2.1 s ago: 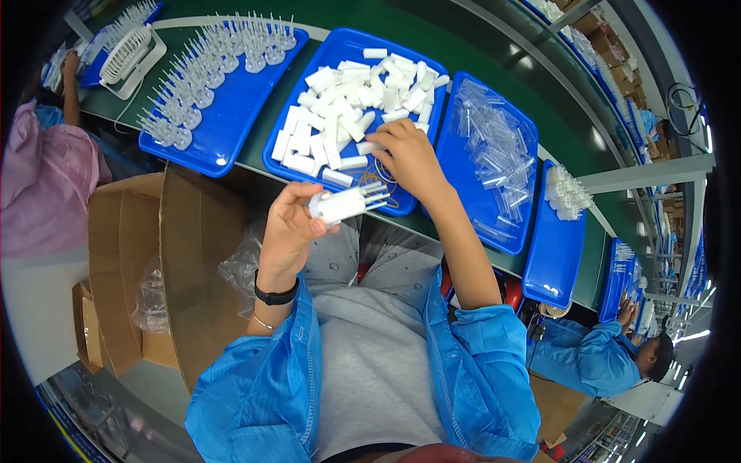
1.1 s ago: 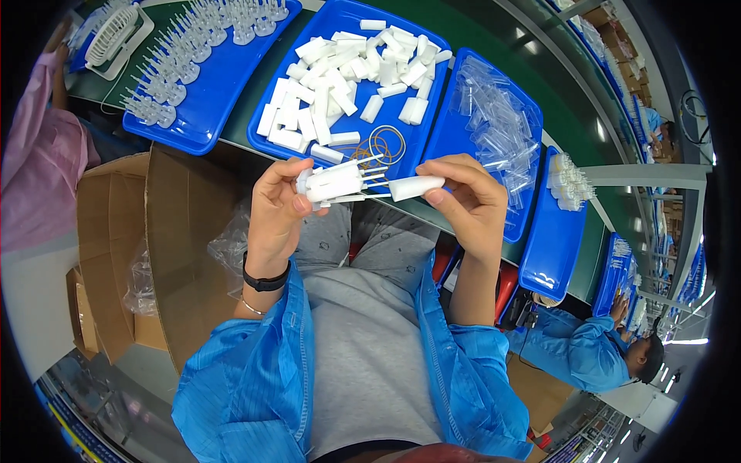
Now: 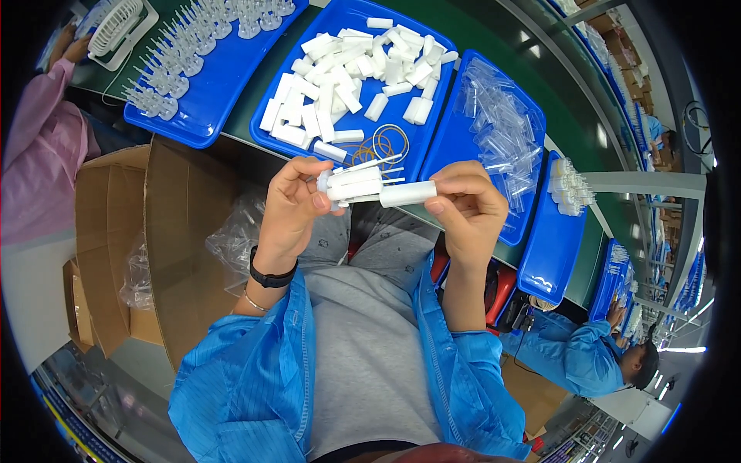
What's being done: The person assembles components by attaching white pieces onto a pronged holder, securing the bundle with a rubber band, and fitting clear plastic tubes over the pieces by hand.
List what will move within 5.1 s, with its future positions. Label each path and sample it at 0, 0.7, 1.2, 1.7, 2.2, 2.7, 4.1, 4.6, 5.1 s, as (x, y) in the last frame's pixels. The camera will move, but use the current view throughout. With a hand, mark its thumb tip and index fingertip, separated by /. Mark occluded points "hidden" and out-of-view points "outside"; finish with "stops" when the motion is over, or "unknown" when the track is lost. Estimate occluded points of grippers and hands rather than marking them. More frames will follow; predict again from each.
clear pronged holder: (354, 184) (349, 176) (348, 181) (344, 177) (351, 185) (358, 191) (362, 185) (339, 164) (348, 178)
white plastic piece: (408, 194) (350, 183) (349, 188) (347, 189) (356, 198) (364, 204) hidden hidden hidden
white plastic piece: (423, 111) (423, 111) (418, 119) (414, 128) (422, 170) (403, 183) hidden hidden hidden
white plastic piece: (412, 110) (412, 110) (412, 110) (412, 110) (412, 110) (412, 110) hidden (434, 101) (410, 157)
left hand: (324, 198)/(328, 165) (323, 185)/(325, 152) (320, 188)/(325, 153) (321, 192)/(320, 156) (331, 202)/(326, 159) (340, 208)/(337, 165) (338, 194)/(342, 165) (315, 181)/(315, 149) (328, 198)/(320, 159)
right hand: (423, 205)/(434, 188) (432, 130)/(436, 109) (410, 124)/(414, 96) (423, 138)/(423, 116) (433, 178)/(432, 151) (422, 193)/(418, 178) (410, 126)/(414, 109) (440, 106)/(442, 84) (418, 168)/(432, 140)

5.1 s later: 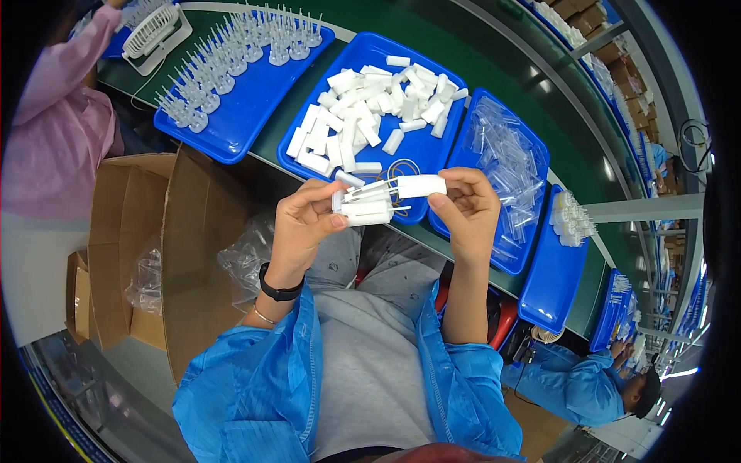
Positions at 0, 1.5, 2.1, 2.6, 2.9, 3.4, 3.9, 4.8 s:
clear pronged holder: (365, 204) (375, 222) (375, 216) (368, 207) (362, 205) (365, 198) (374, 217) (358, 209)
white plastic piece: (421, 186) (377, 215) (369, 209) (364, 205) hidden hidden hidden hidden
white plastic piece: (393, 141) (393, 141) (393, 141) (398, 138) (410, 127) (404, 180) (374, 210) hidden
left hand: (346, 221)/(341, 184) (356, 232)/(359, 194) (352, 222)/(358, 190) (350, 218)/(348, 185) (345, 217)/(343, 185) (349, 217)/(343, 177) (355, 232)/(356, 194) (333, 208)/(342, 186)
right hand: (428, 197)/(441, 173) (414, 232)/(403, 212) (409, 193)/(398, 175) (396, 141)/(406, 138) (409, 143)/(410, 126) (411, 186)/(419, 166) (393, 214)/(388, 200) (497, 206)/(496, 193)

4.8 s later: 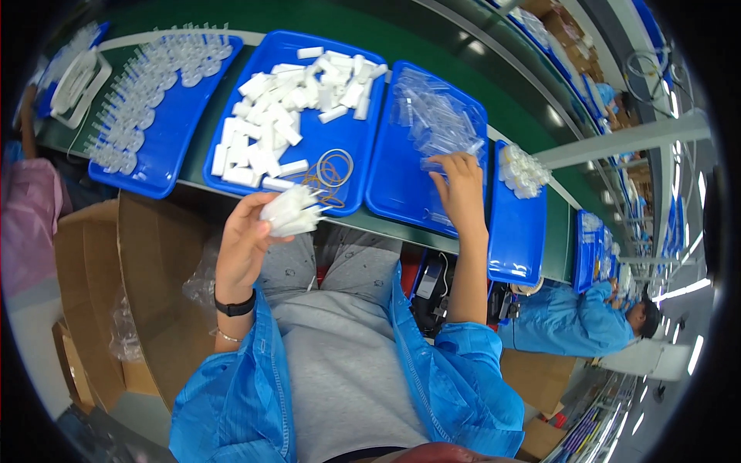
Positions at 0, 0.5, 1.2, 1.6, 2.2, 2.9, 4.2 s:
clear pronged holder: (292, 212) (305, 218) (309, 222) (309, 221) (305, 222) (298, 214) (324, 241)
clear plastic tube: (446, 166) (354, 213) (336, 226) (334, 222) (339, 217) (345, 209) hidden
left hand: (265, 217)/(271, 192) (294, 234)/(291, 206) (307, 237)/(301, 214) (308, 237)/(302, 215) (308, 232)/(305, 213) (270, 217)/(273, 183) (302, 230)/(318, 213)
right hand: (439, 175)/(435, 162) (356, 219)/(354, 201) (333, 242)/(324, 221) (331, 235)/(331, 206) (336, 236)/(350, 202) (341, 223)/(344, 194) (341, 243)/(341, 220)

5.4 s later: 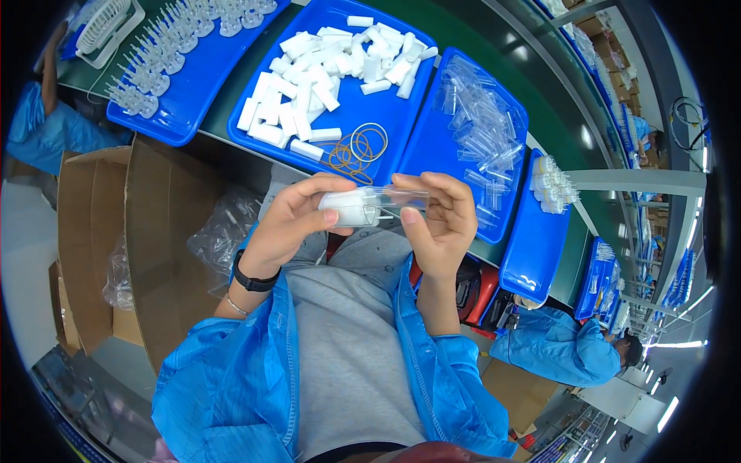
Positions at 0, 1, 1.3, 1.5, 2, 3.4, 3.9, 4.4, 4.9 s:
clear plastic tube: (397, 201) (399, 207) (395, 211) (395, 212) (385, 211) (384, 212) (371, 220) hidden hidden
left hand: (340, 214)/(354, 186) (348, 231)/(352, 202) (348, 231)/(353, 202) (349, 231)/(354, 202) (348, 224)/(353, 200) (314, 199)/(331, 175) (318, 209)/(351, 191) (327, 206)/(335, 185) (341, 216)/(349, 181)
right hand: (403, 208)/(424, 171) (402, 219)/(424, 194) (402, 225)/(415, 207) (404, 222)/(413, 209) (395, 228)/(404, 213) (388, 225)/(389, 198) (368, 233)/(367, 202) (466, 187)/(469, 169) (454, 184)/(471, 159)

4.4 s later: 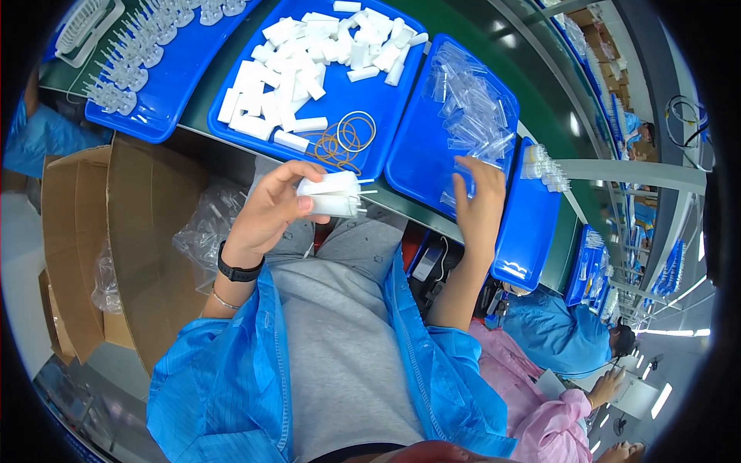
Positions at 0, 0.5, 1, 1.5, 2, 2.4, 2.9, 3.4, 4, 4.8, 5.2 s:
clear pronged holder: (331, 194) (339, 203) (339, 202) (338, 203) (338, 203) (336, 204) (332, 203) (325, 203) (332, 210) (337, 204) (338, 200)
clear plastic tube: hidden (453, 176) (388, 196) (379, 200) (383, 206) (383, 205) (377, 202) (382, 208) (369, 211) (353, 211) (343, 210)
left hand: (314, 200)/(323, 178) (330, 211)/(337, 173) (337, 217)/(342, 179) (339, 216)/(341, 188) (339, 217)/(340, 189) (339, 213)/(343, 192) (340, 204)/(343, 191) (284, 187)/(321, 169) (296, 207)/(318, 192) (299, 189)/(321, 178) (321, 196)/(329, 176)
right hand: (457, 177)/(460, 159) (446, 175)/(464, 149) (373, 202)/(408, 176) (376, 214)/(393, 184) (382, 221)/(400, 192) (381, 222)/(398, 194) (377, 217)/(391, 189) (371, 223)/(380, 191) (364, 227)/(365, 196) (347, 220)/(350, 187) (346, 233)/(352, 192)

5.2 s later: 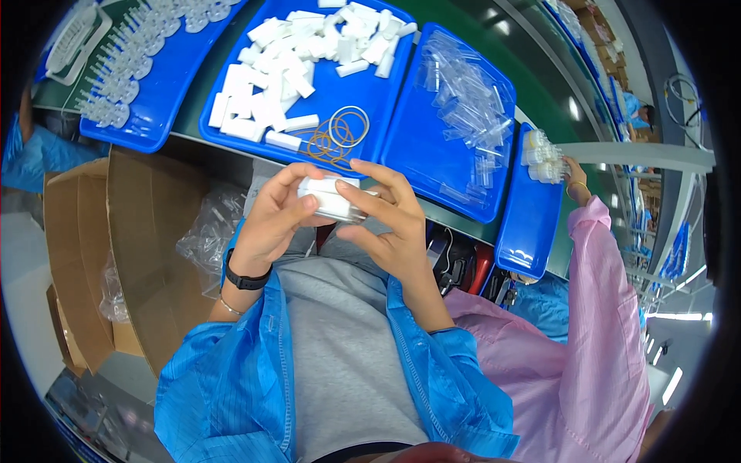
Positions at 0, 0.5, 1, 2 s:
clear plastic tube: (454, 193) (462, 189) (411, 175) (375, 196)
left hand: (314, 195)/(322, 174) (309, 186)/(313, 178) (328, 208)/(328, 175) (337, 216)/(340, 189)
right hand: (342, 230)/(344, 188) (457, 188)/(460, 175) (415, 187)/(433, 146) (373, 208)/(388, 173)

